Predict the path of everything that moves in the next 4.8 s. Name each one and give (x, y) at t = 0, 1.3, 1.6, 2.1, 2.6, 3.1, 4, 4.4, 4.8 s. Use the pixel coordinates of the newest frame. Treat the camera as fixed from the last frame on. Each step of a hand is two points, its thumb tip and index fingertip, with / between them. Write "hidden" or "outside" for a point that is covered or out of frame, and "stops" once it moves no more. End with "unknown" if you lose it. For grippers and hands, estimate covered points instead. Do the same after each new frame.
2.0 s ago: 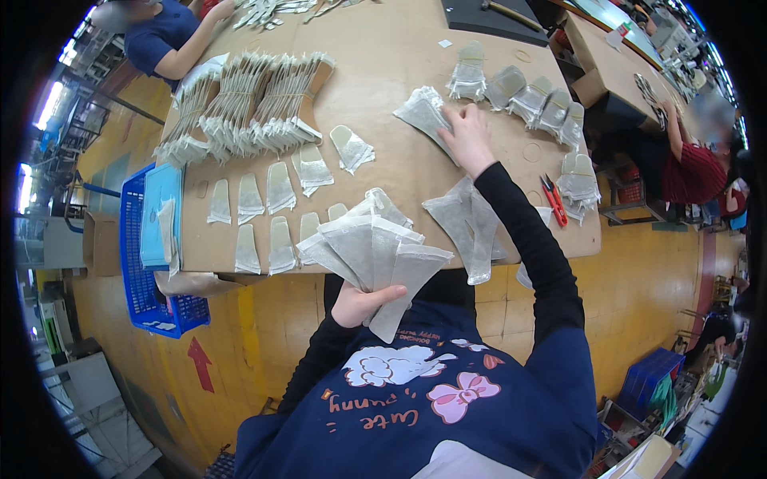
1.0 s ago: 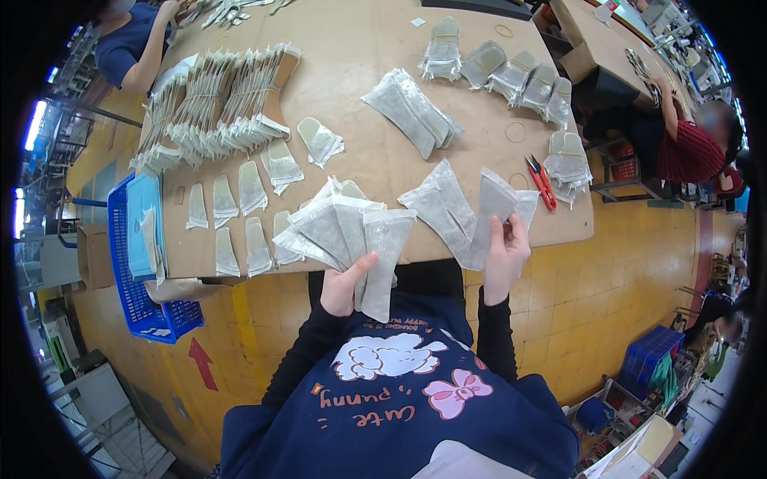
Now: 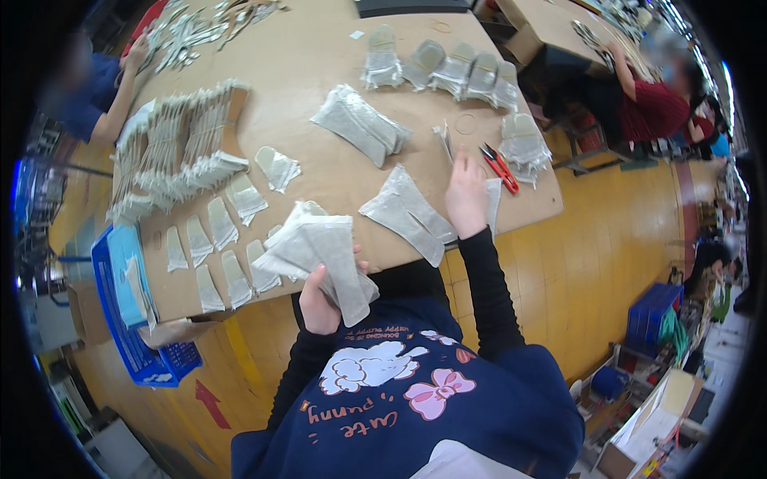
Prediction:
fanned bunch of long silver fabric pieces: (318, 254) (314, 252) (315, 255) (329, 248) (331, 251) (338, 251) (309, 255) (311, 257) (319, 253)
long silver fabric piece: (493, 201) (493, 201) (493, 201) (493, 201) (493, 201) (493, 201) (349, 119) (339, 119) hidden
left hand: (326, 266)/(342, 241) (327, 270)/(331, 253) (320, 274)/(325, 251) (326, 260)/(335, 243) (349, 265)/(360, 248) (365, 276)/(363, 254) (332, 274)/(333, 252) (335, 278)/(330, 255) (347, 279)/(343, 257)
right hand: (454, 169)/(464, 136) (427, 214)/(432, 193) (427, 214)/(435, 188) (375, 267)/(376, 251) (374, 275)/(374, 263) (393, 266)/(388, 251) (379, 150)/(384, 110) (364, 152)/(355, 120) (370, 239)/(372, 229)

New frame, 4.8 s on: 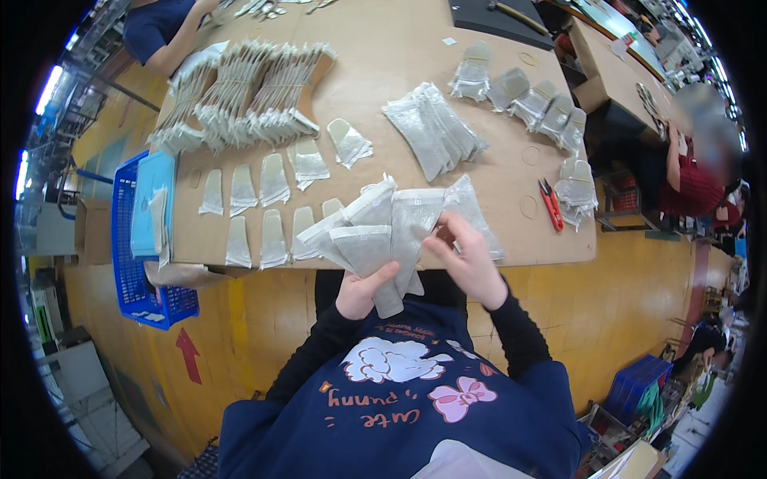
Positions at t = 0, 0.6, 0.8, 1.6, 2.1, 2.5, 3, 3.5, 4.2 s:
fanned bunch of long silver fabric pieces: (374, 236) (372, 240) (381, 243) (394, 246) (434, 305) (444, 322) (444, 257) (421, 259) (377, 243)
long silver fabric piece: (472, 213) (472, 213) (472, 213) (472, 213) (472, 213) (472, 213) (475, 206) (493, 145) hidden
left hand: (393, 269)/(393, 246) (392, 270)/(391, 249) (398, 271)/(401, 250) (405, 279)/(405, 251) (428, 335)/(438, 293) (434, 340)/(441, 326) (444, 262)/(448, 248) (418, 274)/(427, 260) (381, 257)/(383, 241)
right hand: (431, 236)/(434, 228) (407, 268)/(413, 263) (410, 271)/(416, 265) (418, 277)/(431, 265) (422, 269)/(401, 263) (509, 196)/(502, 192) (486, 234)/(499, 224) (495, 175)/(503, 161) (426, 219)/(422, 201)

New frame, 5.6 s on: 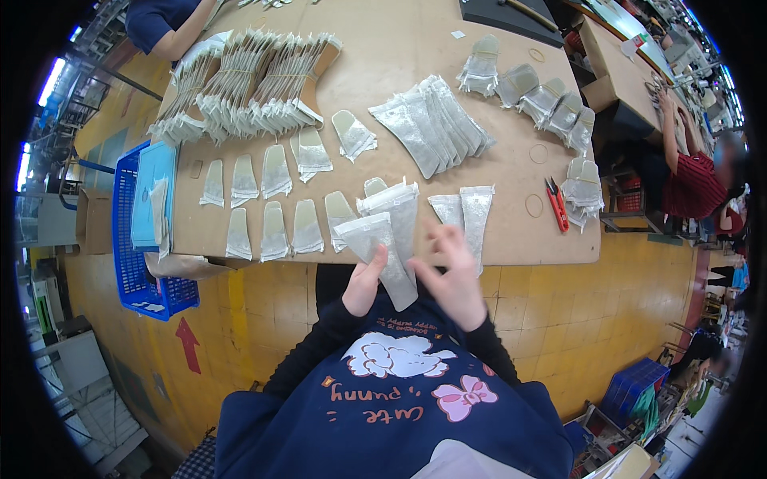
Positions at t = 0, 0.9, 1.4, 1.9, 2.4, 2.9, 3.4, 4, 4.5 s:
fanned bunch of long silver fabric pieces: (383, 234) (354, 214) (336, 217) (369, 222) (397, 222) (398, 231) (401, 237) (450, 231) (450, 216)
long silver fabric piece: (476, 222) (476, 222) (476, 222) (476, 222) (501, 220) (451, 245) (447, 246) (534, 227) hidden
left hand: (378, 242)/(398, 239) (344, 234)/(361, 210) (346, 233)/(346, 213) (357, 236)/(375, 223) (395, 239)/(396, 217) (415, 252)/(408, 223) (420, 270)/(409, 228) (457, 247)/(458, 222) (446, 249)/(442, 240)
right hand: (419, 260)/(436, 220) (452, 240)/(473, 219) (426, 182)/(438, 143) (482, 205)/(509, 181) (487, 229)/(493, 216) (449, 253)/(441, 242) (434, 252)/(429, 243) (531, 234)/(538, 218) (457, 246)/(479, 222)

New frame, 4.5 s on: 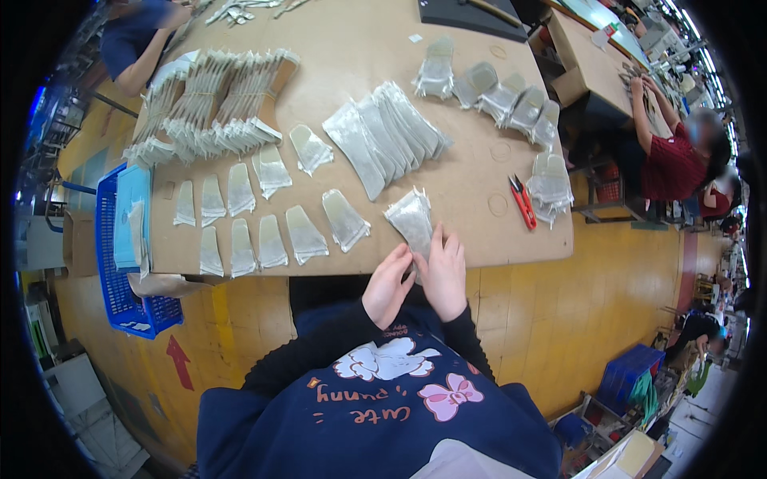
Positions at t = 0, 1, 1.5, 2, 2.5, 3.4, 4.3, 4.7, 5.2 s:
fanned bunch of long silver fabric pieces: (411, 222) (349, 136) hidden hidden hidden hidden hidden hidden hidden
large stack of long silver fabric pieces: (385, 135) (385, 135) (391, 117) (381, 141) (400, 139) (439, 157) (433, 156) (426, 159) (448, 136)
left hand: (407, 256)/(406, 246) (363, 251)/(375, 239) (365, 262)/(377, 250) (370, 263)/(383, 253) (368, 266)/(382, 256) (427, 187)/(431, 129) (437, 200)/(459, 139) (266, 188)/(261, 159) (299, 172)/(290, 161)
right hand: (421, 251)/(441, 225) (352, 171)/(363, 135) (382, 149)/(415, 83) (375, 157)/(384, 127) (383, 155)/(398, 116) (438, 175)/(439, 156) (450, 164)/(474, 140) (419, 176)/(438, 147) (448, 143)/(467, 124)

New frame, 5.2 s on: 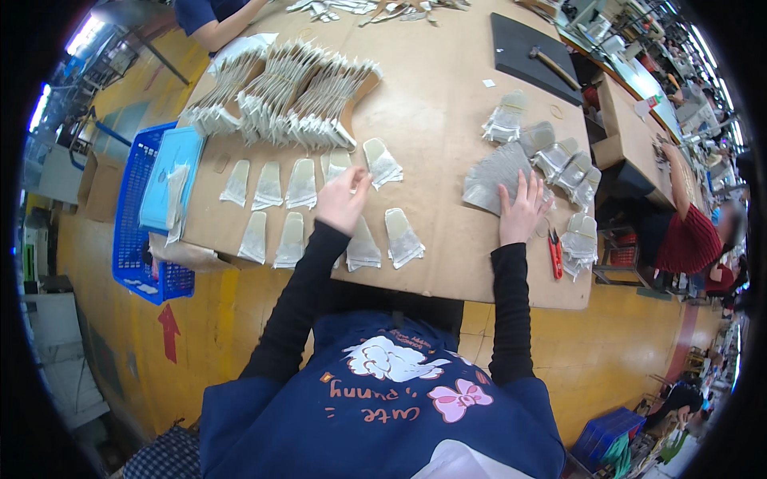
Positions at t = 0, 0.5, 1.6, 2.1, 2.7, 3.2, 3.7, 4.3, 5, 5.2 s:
red thread snips: (555, 253) (555, 253) (554, 239) (552, 257) (475, 286) (464, 286) (438, 307) (450, 307) (463, 312) (467, 311)
long silver piece with brown backing: hidden (498, 209) (500, 224) (500, 231) (444, 294) (418, 293) (404, 304) (415, 303) (427, 305) (433, 304)
short silver and olive piece: (382, 163) (408, 170) (459, 245) stops
left hand: (365, 182)/(357, 170) (404, 184)/(405, 160) (464, 227)/(471, 210) (490, 230)/(489, 223) (444, 269)/(448, 268) (422, 271)/(424, 274) (408, 291)/(408, 291) (417, 295)/(408, 299) (426, 297)/(423, 296) (436, 302)/(432, 299)
right hand: (502, 188)/(521, 175) (505, 263)/(511, 254) (535, 241)/(547, 234) (547, 256)/(563, 252) (468, 296)/(469, 270) (447, 302)/(433, 281) (430, 321)/(429, 298) (431, 320)/(425, 296) (442, 326)/(447, 302) (447, 324)/(453, 299)

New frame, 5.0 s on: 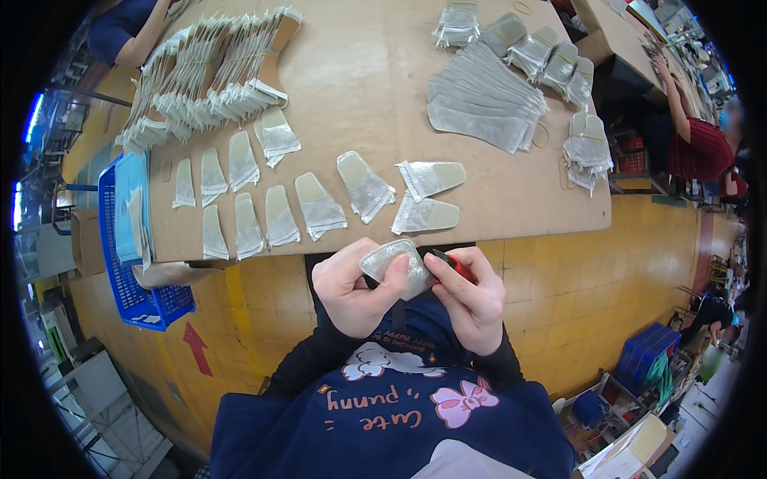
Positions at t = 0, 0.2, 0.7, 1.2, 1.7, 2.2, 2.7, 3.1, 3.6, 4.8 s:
red thread snips: (453, 265) (458, 263) (462, 250) (464, 254) (464, 260) (469, 278) (467, 281) (466, 283) (464, 284) (453, 285)
long silver piece with brown backing: (399, 268) (407, 265) (420, 253) (417, 255) (426, 250) (442, 208) (442, 212) (443, 223) (445, 233) (407, 263)
left hand: (398, 256)/(394, 255) (414, 260)/(407, 256) (429, 258)/(424, 247) (428, 257)/(421, 245) (426, 256)/(420, 247) (413, 270)/(417, 269) (409, 278)/(415, 276) (409, 280)/(414, 277) (412, 276)/(412, 272) (412, 260)/(405, 231)
right hand: (432, 286)/(426, 257) (437, 284)/(434, 252) (442, 273)/(440, 238) (441, 268)/(437, 236) (453, 269)/(458, 235) (448, 287)/(461, 246) (447, 284)/(450, 247) (446, 287)/(445, 250) (446, 291)/(447, 253) (430, 296)/(434, 250)

